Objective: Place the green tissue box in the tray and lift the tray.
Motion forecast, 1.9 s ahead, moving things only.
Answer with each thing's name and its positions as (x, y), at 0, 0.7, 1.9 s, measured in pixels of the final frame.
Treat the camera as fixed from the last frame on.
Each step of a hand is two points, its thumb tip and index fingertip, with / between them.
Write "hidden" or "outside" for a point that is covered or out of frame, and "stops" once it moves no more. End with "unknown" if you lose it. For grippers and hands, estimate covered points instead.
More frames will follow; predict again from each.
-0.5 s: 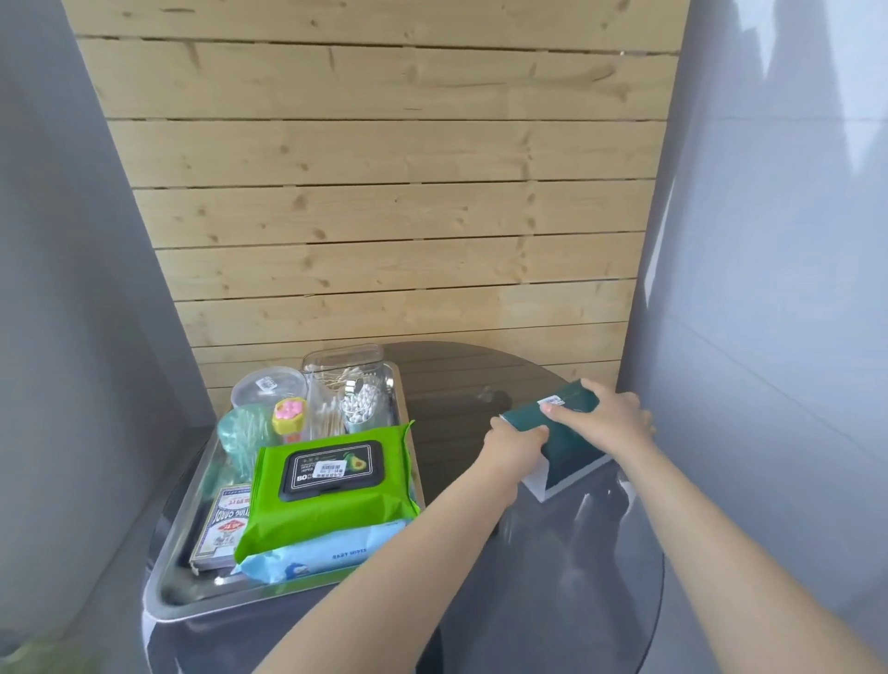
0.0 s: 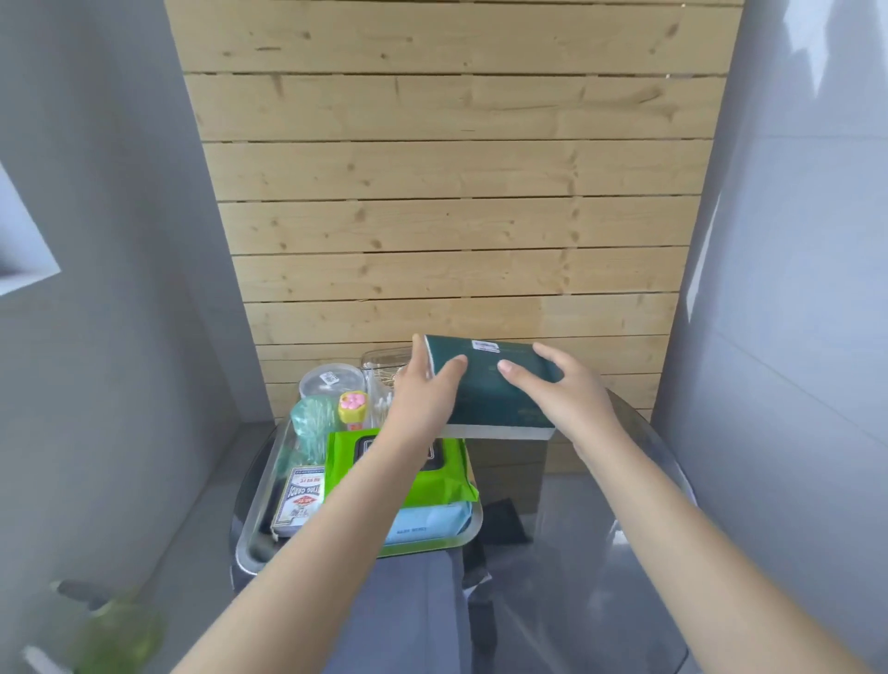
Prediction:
dark green tissue box: (488, 388) (390, 421) (380, 411)
metal tray with toiletries: (364, 472) (364, 472) (346, 465)
left hand: (462, 348)/(420, 324) (341, 393)/(350, 396) (259, 438)/(275, 459)
right hand: (502, 356)/(530, 337) (408, 383)/(431, 350) (445, 396)/(400, 418)

